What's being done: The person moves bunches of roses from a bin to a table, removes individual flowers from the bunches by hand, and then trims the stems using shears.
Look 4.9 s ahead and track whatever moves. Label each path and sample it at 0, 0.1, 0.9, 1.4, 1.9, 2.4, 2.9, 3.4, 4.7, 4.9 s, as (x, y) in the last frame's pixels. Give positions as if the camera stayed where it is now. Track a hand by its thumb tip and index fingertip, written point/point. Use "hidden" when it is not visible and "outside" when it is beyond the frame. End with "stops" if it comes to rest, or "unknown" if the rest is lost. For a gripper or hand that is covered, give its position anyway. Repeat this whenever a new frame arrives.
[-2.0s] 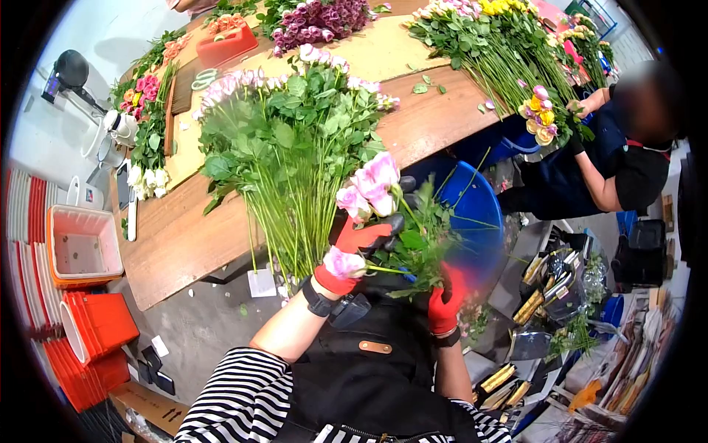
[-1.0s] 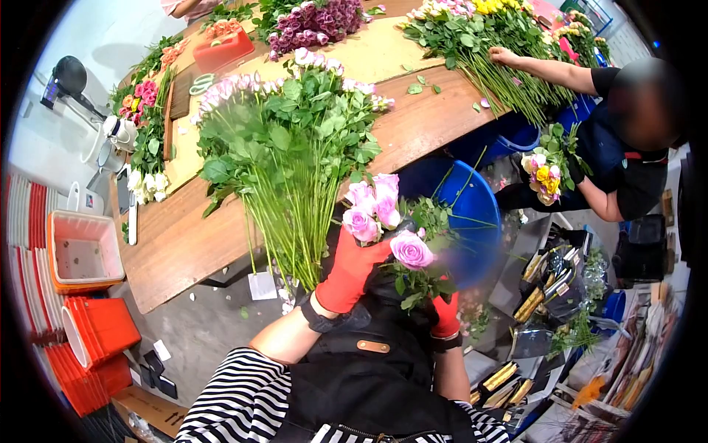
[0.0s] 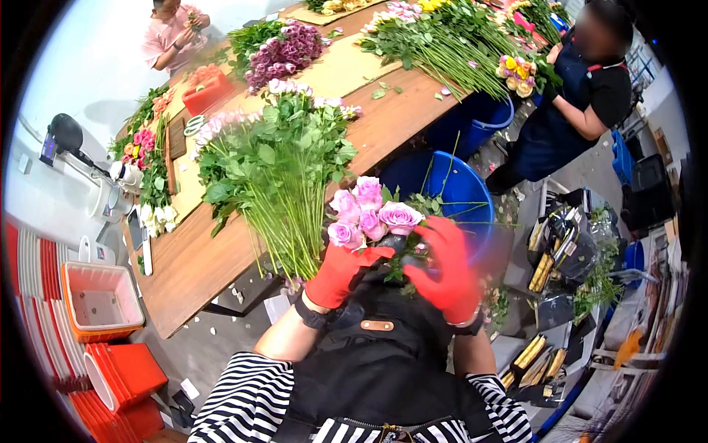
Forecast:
small bunch of pink roses: (370, 217) (365, 214) (359, 208) (345, 214) (277, 197) (356, 220) (347, 220) (346, 210) (350, 213) (362, 220)
pink rose with large bloom: (399, 217) (394, 209) (404, 197) (449, 179) (571, 156) (419, 234) (409, 231) (408, 223) (379, 193) (398, 204)
left hand: (380, 256)/(379, 213) (375, 250)/(370, 209) (376, 235)/(368, 200) (350, 228)/(338, 200) (259, 189)/(265, 173) (383, 249)/(364, 198) (367, 243)/(352, 200) (361, 234)/(350, 206) (362, 239)/(356, 222) (371, 241)/(357, 217)
right hand: (417, 263)/(423, 230) (400, 255)/(407, 228) (392, 237)/(403, 208) (417, 213)/(430, 191) (529, 182)/(533, 168) (408, 243)/(403, 220) (397, 244)/(397, 221) (395, 243)/(400, 222) (388, 234)/(397, 198) (396, 224)/(401, 182)

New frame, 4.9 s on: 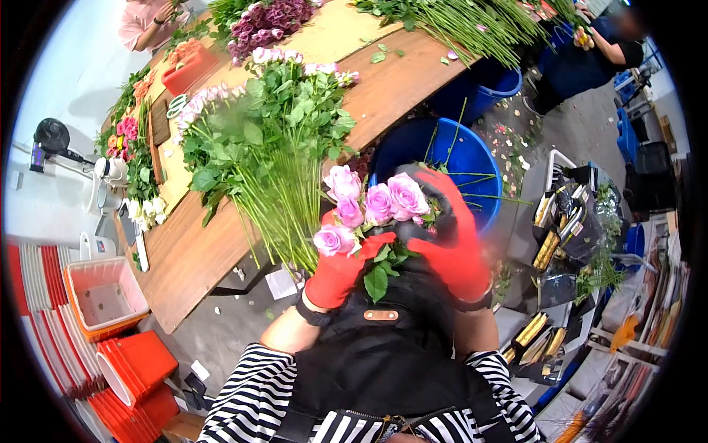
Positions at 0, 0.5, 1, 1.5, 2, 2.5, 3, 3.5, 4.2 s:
small bunch of pink roses: (365, 215) (375, 208) (370, 216) (366, 212) (363, 218) (363, 217) (364, 215) (363, 223) (361, 229)
pink rose with large bloom: (407, 196) (420, 183) (409, 191) (406, 187) (401, 195) (398, 192) (386, 186) (394, 201) (388, 218)
left hand: (376, 239)/(358, 211) (391, 246)/(397, 230) (387, 230)/(380, 199) (384, 247)/(380, 231) (389, 232)/(366, 197) (385, 244)/(366, 206) (388, 248)/(392, 234) (370, 253)/(373, 229) (370, 247)/(367, 205)
right hand: (406, 230)/(413, 178) (419, 206)/(417, 179) (423, 216)/(440, 188) (441, 214)/(445, 195) (409, 218)/(427, 193) (425, 211)/(437, 183) (451, 196)/(443, 178) (444, 204)/(438, 175) (436, 206)/(424, 183)

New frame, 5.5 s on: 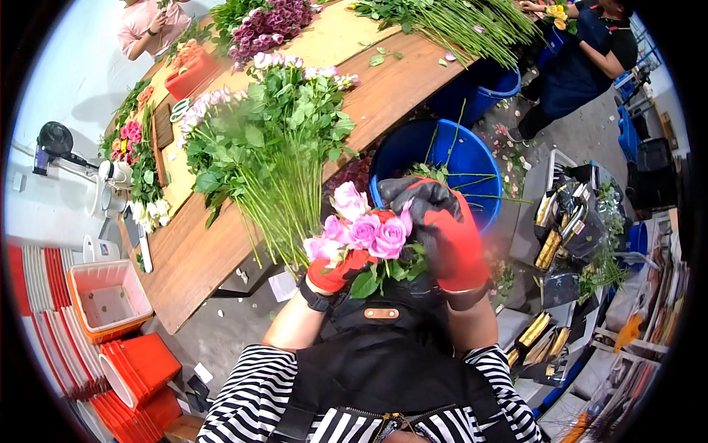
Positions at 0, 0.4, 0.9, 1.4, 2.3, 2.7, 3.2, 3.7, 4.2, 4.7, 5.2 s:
small bunch of pink roses: (358, 235) (360, 223) (357, 225) (356, 229) (358, 227) (359, 224) (356, 221) (356, 218) (365, 217) (367, 217) (340, 203)
pink rose with large bloom: (388, 237) (392, 216) (392, 213) (389, 226) (393, 226) (393, 225) (389, 215) (391, 203) (398, 199) (400, 199) (370, 172)
left hand: (371, 236)/(381, 214) (373, 232)/(376, 205) (365, 236)/(372, 214) (365, 237)/(371, 210) (372, 241)/(378, 209) (378, 238)/(383, 211) (373, 246)/(374, 213) (387, 236)/(376, 200) (375, 224)/(376, 190) (391, 240)/(374, 200) (366, 239)/(365, 222)
right hand: (418, 211)/(401, 196) (414, 223)/(421, 197) (409, 233)/(414, 215) (409, 234)/(398, 197) (408, 232)/(416, 204) (405, 232)/(413, 211) (446, 198)/(450, 172) (390, 236)/(400, 191) (409, 223)/(421, 188) (448, 208)/(449, 177) (393, 231)/(394, 204)

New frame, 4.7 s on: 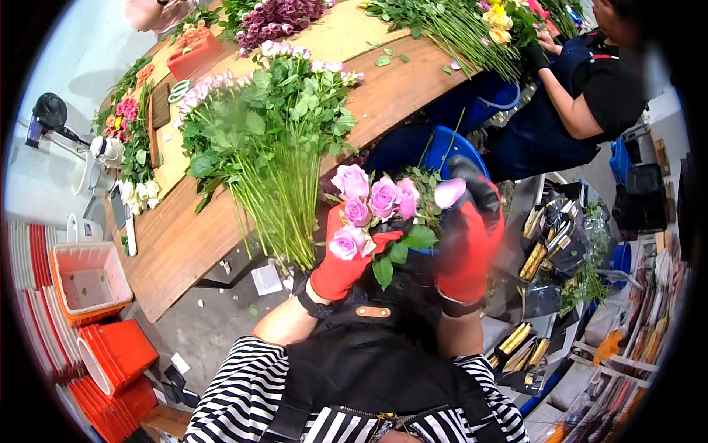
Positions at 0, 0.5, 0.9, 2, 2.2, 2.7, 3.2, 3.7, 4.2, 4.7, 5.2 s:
small bunch of pink roses: (372, 213) (345, 197) (311, 204) (274, 214) (280, 215) (280, 216) (268, 206) (298, 165) (307, 173) (330, 184) (342, 187)
pink rose with large bloom: (406, 197) (377, 168) (292, 174) hidden hidden hidden hidden hidden hidden hidden hidden
pale pink rose stem: hidden hidden hidden hidden (320, 130) (318, 16) (289, 18) (364, 49) (346, 127) (375, 166) (392, 157)
left hand: (393, 237)/(381, 196) (368, 234)/(368, 217) (316, 214)/(316, 189) (255, 191)/(273, 183) (262, 191)/(280, 182) (265, 188)/(282, 180) (254, 182)/(257, 156) (278, 136)/(289, 115) (269, 144)/(289, 126) (305, 141)/(312, 119) (322, 150)/(331, 128)
right hand: (455, 209)/(457, 180) (394, 229)/(398, 202) (361, 231)/(357, 202) (330, 109)/(330, 103) (327, 128)/(324, 126) (339, 5)/(338, 0) (338, 9)/(334, 14) (452, 59)/(441, 55) (422, 163)/(412, 151) (436, 210)/(417, 193) (448, 200)/(434, 191)

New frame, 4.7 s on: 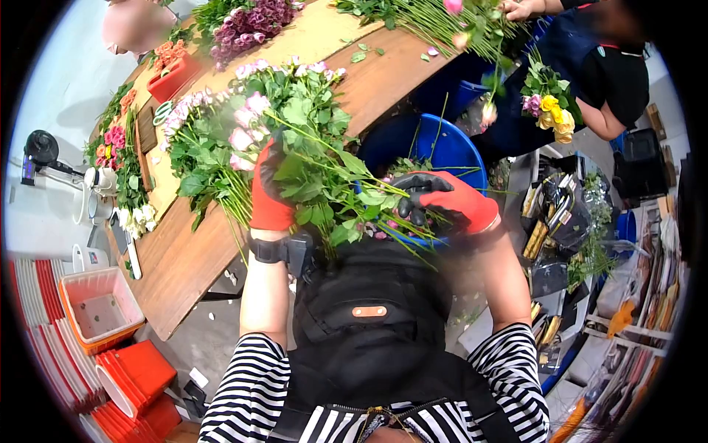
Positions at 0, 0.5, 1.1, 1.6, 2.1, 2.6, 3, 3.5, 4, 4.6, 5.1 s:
small bunch of pink roses: (310, 190) (323, 191) (324, 188) (324, 197) (317, 202) (288, 218) (287, 231) (280, 227) (289, 231) (284, 237) (285, 239)
pale pink rose stem: (348, 168) (366, 157) (371, 167) (368, 169) (405, 148) (435, 175) (408, 172) hidden hidden hidden hidden
left hand: (279, 152)/(285, 129) (298, 158)/(304, 135) (294, 147)/(310, 142) (290, 162)/(298, 146) (292, 167)/(296, 144) (256, 187)/(258, 165) (265, 205)/(257, 178) (261, 204)/(255, 178) (267, 204)/(264, 176) (267, 211)/(256, 182) (259, 209)/(259, 184)
right hand: (418, 205)/(397, 189) (430, 193)/(417, 184) (426, 196)/(409, 198) (427, 197)/(409, 196) (467, 192)/(456, 178) (472, 191)/(472, 182) (337, 173)/(347, 169) (306, 163)/(315, 157) (326, 158)/(337, 142) (328, 150)/(339, 145) (340, 151)/(352, 136)

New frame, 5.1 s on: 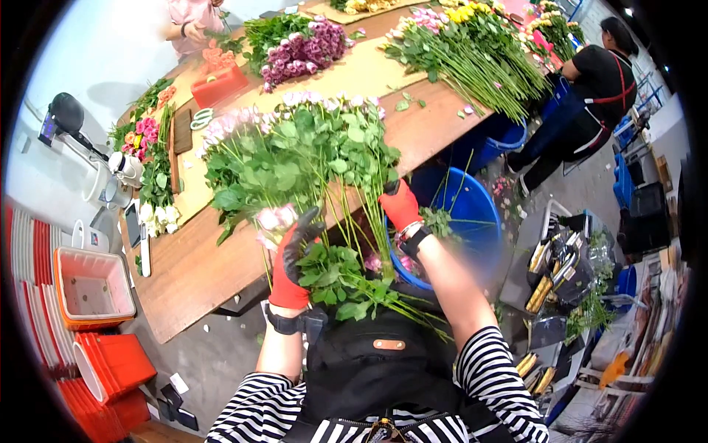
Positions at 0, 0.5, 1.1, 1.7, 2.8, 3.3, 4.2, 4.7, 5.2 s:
small bunch of pink roses: (332, 271) (304, 277) (247, 296) (280, 282) (299, 285) (305, 266) (354, 228) (364, 233) (368, 237)
pink rose stem: hidden hidden hidden hidden (339, 170) (330, 124) (367, 205) (381, 216) (417, 201)
large pile of pale pink roses: (304, 164) (298, 170) (285, 172) (292, 165) stops
left hand: (312, 240)/(313, 216) (274, 247)/(278, 227) (203, 273)/(206, 256) (256, 257)/(247, 232) (275, 259)/(269, 233) (268, 233)/(282, 214) (352, 233)/(357, 211) (368, 252)/(365, 235) (376, 257)/(384, 242)
right hand: (381, 196)/(392, 183) (382, 222)/(381, 218) (362, 214)/(370, 192) (337, 196)/(344, 179) (336, 192)/(344, 184) (376, 152)/(365, 144) (438, 265)/(435, 246) (426, 278)/(438, 243) (414, 227)/(415, 183)

